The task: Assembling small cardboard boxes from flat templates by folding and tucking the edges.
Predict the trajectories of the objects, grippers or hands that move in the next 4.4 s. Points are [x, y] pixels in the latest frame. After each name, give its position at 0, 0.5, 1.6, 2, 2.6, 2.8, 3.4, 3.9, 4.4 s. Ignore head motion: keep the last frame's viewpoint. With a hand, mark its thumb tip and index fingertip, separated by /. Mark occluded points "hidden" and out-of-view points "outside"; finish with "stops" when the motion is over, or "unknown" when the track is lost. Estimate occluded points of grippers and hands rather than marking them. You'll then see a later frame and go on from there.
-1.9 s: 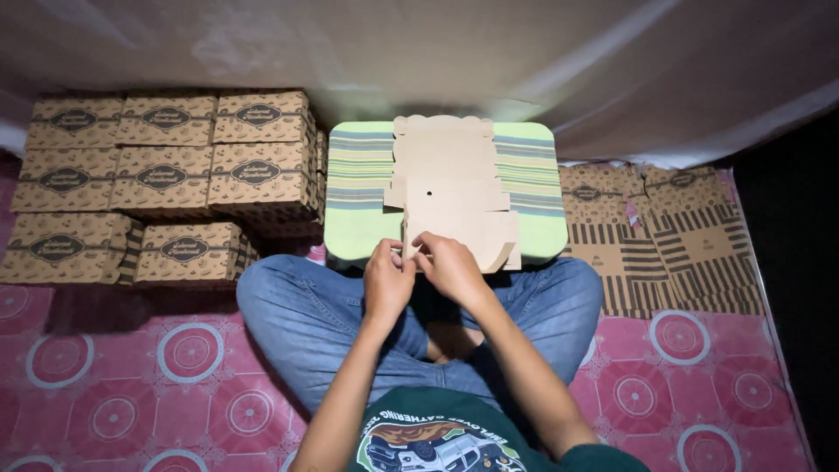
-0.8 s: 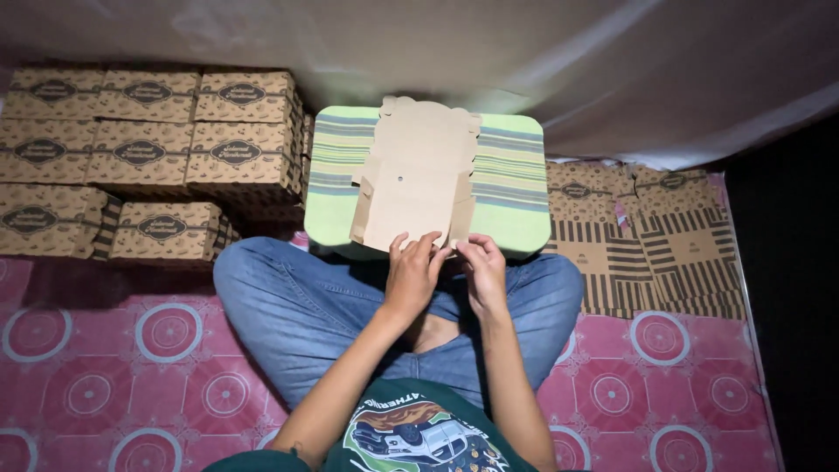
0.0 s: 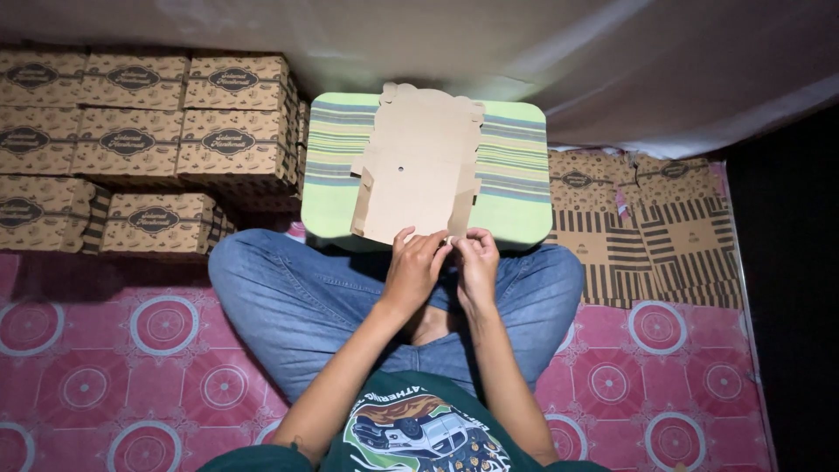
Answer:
brown cardboard box template: [421, 168] [419, 166] [416, 168] [425, 174] [426, 177] [429, 179] [428, 188] stops
left hand: [450, 250]/[448, 234] [451, 251]/[452, 236] [453, 245]/[447, 221] [405, 202]/[359, 172] [394, 206]/[394, 169] [399, 202]/[397, 179] [388, 189]/[388, 176] [459, 183]/[461, 183] [392, 185]/[391, 182]
right hand: [455, 241]/[466, 233] [454, 239]/[466, 232] [482, 231]/[488, 221] [465, 195]/[505, 175] [458, 204]/[459, 166] [454, 197]/[459, 177] [470, 187]/[469, 175] [466, 190]/[468, 181] [464, 189]/[466, 181]

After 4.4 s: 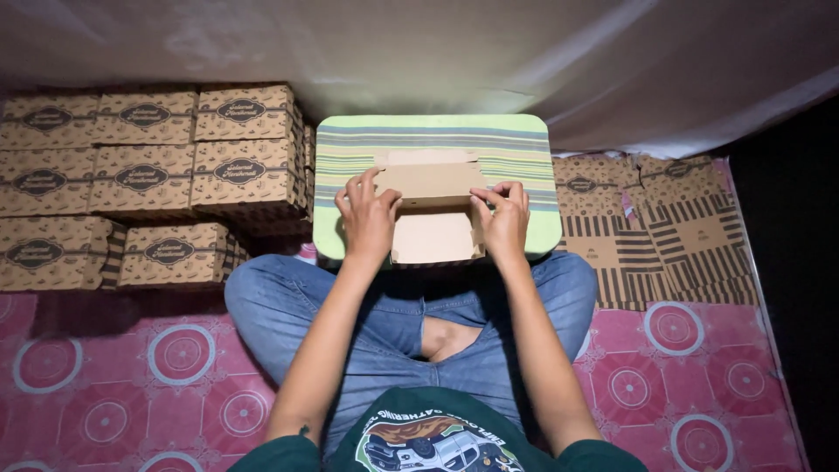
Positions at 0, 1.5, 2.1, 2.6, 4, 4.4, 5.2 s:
left hand: [401, 201]/[400, 198] [390, 218]/[376, 196] [394, 217]/[381, 199] [397, 218]/[386, 205] [399, 217]/[391, 210] [393, 218]/[392, 214] [471, 211]/[470, 209]
right hand: [471, 201]/[472, 193] [407, 217]/[401, 212] [401, 220]/[398, 212] [396, 224]/[401, 212] [401, 220]/[402, 216] [407, 222]/[404, 219] [487, 225]/[491, 206]

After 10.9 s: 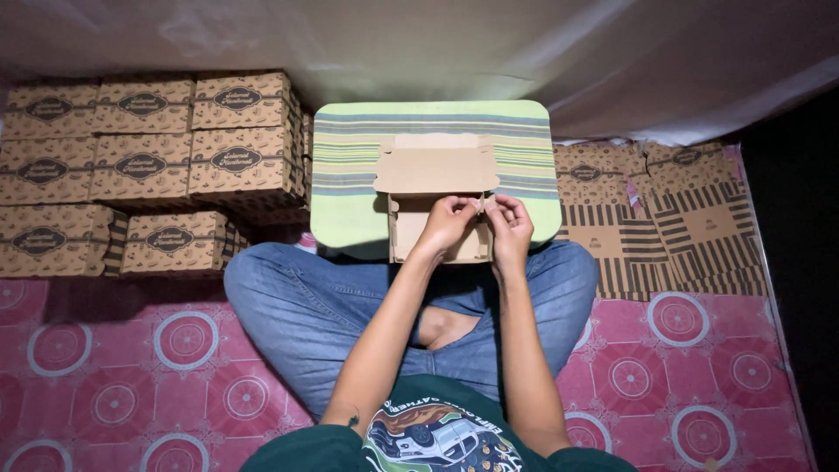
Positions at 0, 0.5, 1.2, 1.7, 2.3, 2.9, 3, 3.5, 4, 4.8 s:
brown cardboard box template: [438, 198] [436, 201] [439, 203] [440, 201] [436, 199] [433, 182] [433, 183] [434, 182] [434, 181] [440, 178]
left hand: [479, 209]/[478, 204] [474, 206]/[474, 202] [470, 211]/[471, 211] [443, 201]/[441, 205] [393, 206]/[386, 206] [386, 202]/[383, 193] [386, 204]/[382, 193] [390, 201]/[383, 189] [394, 198]/[385, 191] [384, 142]/[377, 121]
right hand: [488, 203]/[497, 196] [481, 210]/[486, 211] [484, 205]/[489, 209] [483, 206]/[486, 201] [479, 203]/[487, 210] [474, 185]/[483, 191] [475, 186]/[483, 194] [473, 184]/[480, 193] [474, 184]/[481, 192] [495, 164]/[507, 133]

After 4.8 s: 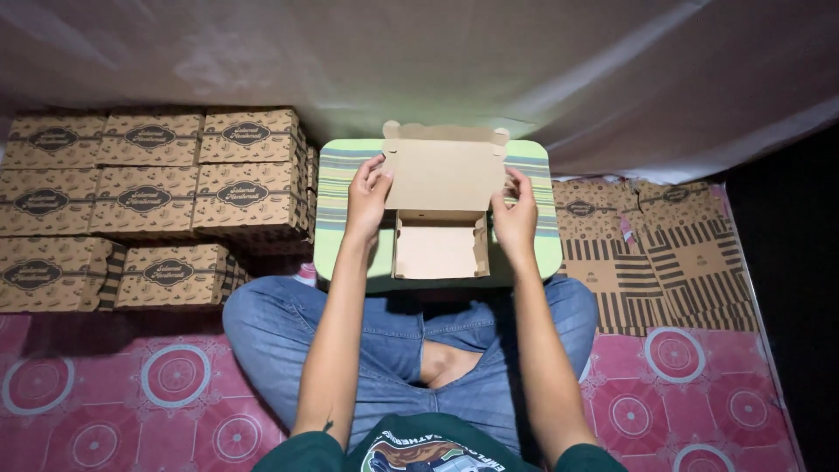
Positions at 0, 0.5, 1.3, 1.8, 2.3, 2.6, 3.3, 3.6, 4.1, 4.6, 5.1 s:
brown cardboard box template: [443, 210] [457, 219] [454, 227] [454, 230] [455, 229] [454, 229] [453, 229] [455, 227] [455, 227] [452, 218] [435, 226]
left hand: [389, 175]/[382, 155] [409, 189]/[416, 172] [419, 183]/[422, 174] [426, 190]/[427, 184] [427, 189]/[429, 183] [424, 184]/[425, 180] [422, 186]/[428, 179] [430, 192]/[433, 184] [428, 185]/[428, 172] [405, 178]/[405, 163] [435, 191]/[428, 194]
right hand: [496, 198]/[508, 168] [427, 161]/[416, 138] [441, 180]/[447, 163] [432, 193]/[436, 187] [438, 195]/[447, 185] [435, 190]/[440, 190] [437, 195]/[436, 196] [440, 190]/[449, 186] [438, 190]/[438, 185] [512, 182]/[519, 154] [490, 189]/[490, 177]

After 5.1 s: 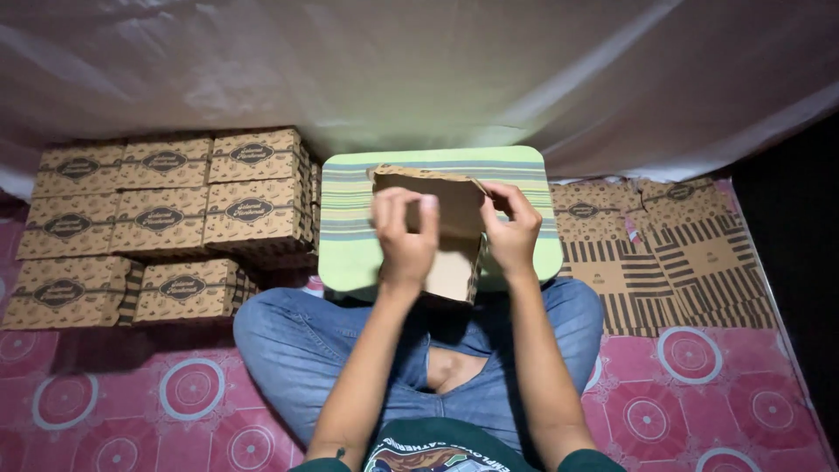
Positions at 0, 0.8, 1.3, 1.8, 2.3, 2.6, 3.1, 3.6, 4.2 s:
left hand: [430, 199]/[424, 201] [455, 205]/[459, 200] [457, 205]/[460, 197] [457, 207]/[460, 203] stops
right hand: [485, 194]/[483, 183] [468, 200]/[468, 193] [469, 201]/[469, 194] stops

